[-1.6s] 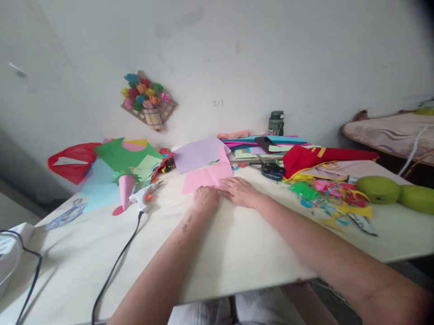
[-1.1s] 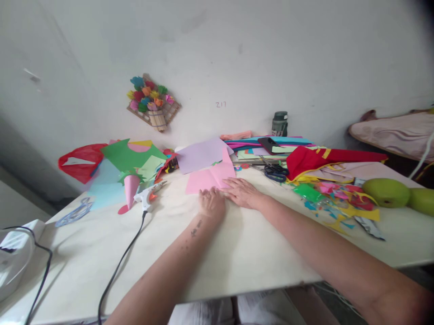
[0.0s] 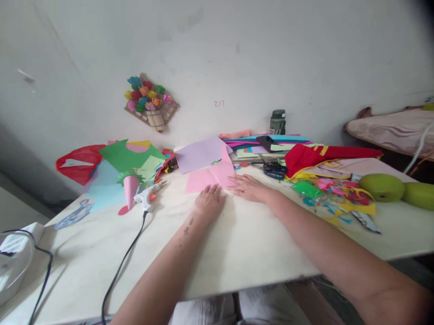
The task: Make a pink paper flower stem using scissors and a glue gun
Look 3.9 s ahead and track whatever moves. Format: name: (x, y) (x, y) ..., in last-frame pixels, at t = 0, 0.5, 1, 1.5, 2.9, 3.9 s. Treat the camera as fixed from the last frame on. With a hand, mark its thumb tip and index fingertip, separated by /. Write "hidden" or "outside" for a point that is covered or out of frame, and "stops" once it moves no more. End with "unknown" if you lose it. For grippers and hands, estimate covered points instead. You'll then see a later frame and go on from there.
left hand: (223, 197)/(222, 188) (223, 192)/(222, 188) (218, 190)/(220, 191) (219, 188)/(220, 185) (218, 186)/(217, 179) (216, 186)/(215, 189)
right hand: (232, 191)/(226, 188) (238, 184)/(236, 184) (232, 183)/(232, 186) (232, 182)/(232, 185) (223, 183)/(226, 184) (223, 184)/(228, 185)

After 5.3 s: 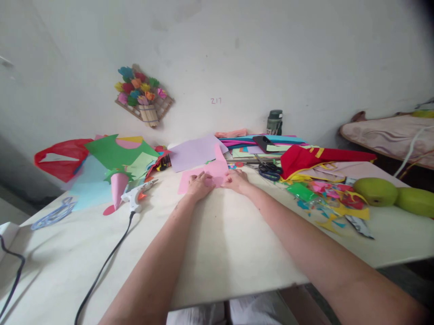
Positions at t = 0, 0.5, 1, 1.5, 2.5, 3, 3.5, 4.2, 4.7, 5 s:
left hand: (214, 186)/(212, 177) (215, 186)/(210, 176) (222, 183)/(218, 173) (222, 183)/(218, 174) (221, 183)/(216, 173) (196, 192)/(196, 183) (195, 190)/(196, 186) (197, 192)/(196, 188) (199, 191)/(197, 188) (198, 191)/(195, 191)
right hand: (220, 185)/(225, 186) (224, 185)/(230, 184) (223, 184)/(229, 184) (232, 183)/(237, 182) (226, 183)/(234, 166) (229, 184)/(232, 166) (210, 187)/(206, 186) (206, 188)/(207, 191) (208, 188)/(207, 190) (209, 187)/(208, 188)

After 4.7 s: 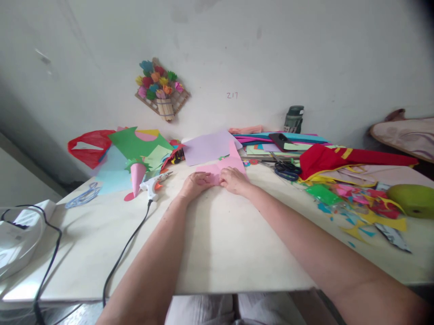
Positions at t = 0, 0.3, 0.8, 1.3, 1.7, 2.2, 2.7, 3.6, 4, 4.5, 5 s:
right hand: (222, 183)/(220, 184) (222, 181)/(221, 183) (226, 178)/(224, 178) (230, 184)/(228, 182) (232, 181)/(231, 182) (236, 184)/(234, 183) (225, 185)/(225, 184) (223, 184)/(223, 185) stops

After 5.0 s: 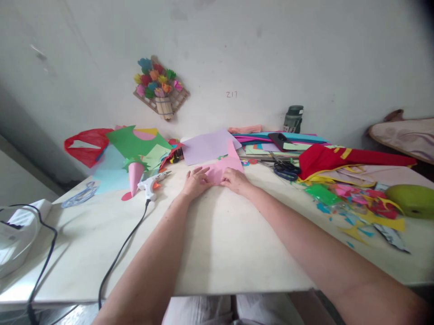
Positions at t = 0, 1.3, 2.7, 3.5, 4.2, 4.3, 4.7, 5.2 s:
left hand: (213, 184)/(209, 185) (215, 185)/(211, 186) (214, 185)/(206, 171) (211, 185)/(202, 171) (195, 189)/(193, 186) (196, 188)/(192, 187) (201, 189)/(199, 187) (197, 189)/(193, 188)

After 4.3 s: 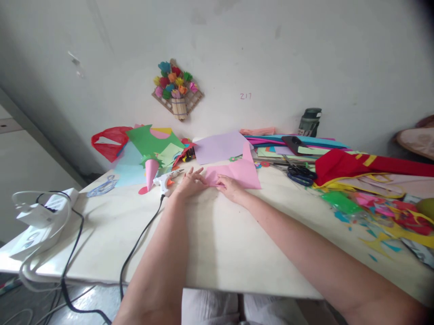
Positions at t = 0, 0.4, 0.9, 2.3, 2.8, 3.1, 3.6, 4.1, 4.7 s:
left hand: (207, 187)/(204, 185) (213, 188)/(211, 186) (209, 188)/(205, 186) (202, 184)/(200, 173) (211, 184)/(203, 172) (211, 183)/(204, 169) (217, 183)/(211, 171) (216, 182)/(214, 170) (237, 191)/(235, 180)
right hand: (218, 187)/(215, 186) (222, 186)/(220, 188) (216, 186)/(217, 187) (214, 186)/(215, 172) (216, 184)/(218, 172) (223, 185)/(226, 171) (228, 185)/(233, 170) (241, 185)/(246, 168) (241, 184)/(247, 166)

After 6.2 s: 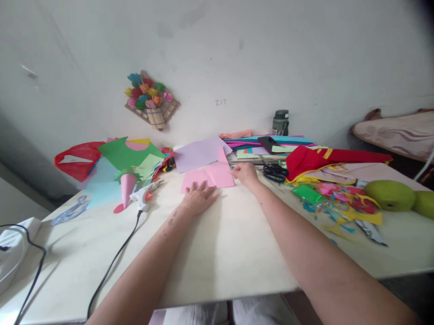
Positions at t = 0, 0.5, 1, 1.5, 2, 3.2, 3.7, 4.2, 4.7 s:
left hand: (217, 196)/(216, 187) (215, 190)/(217, 187) (215, 191)/(218, 185) (213, 189)/(216, 186) (214, 187)/(214, 185) (214, 186)/(214, 182) (213, 187)/(213, 182) (213, 186)/(211, 178) (211, 187)/(208, 188)
right hand: (229, 170)/(233, 173) (229, 179)/(228, 179) (228, 185)/(225, 185) (226, 183)/(226, 185) (226, 184)/(226, 185) (229, 182)/(227, 184) (219, 185)/(219, 184) stops

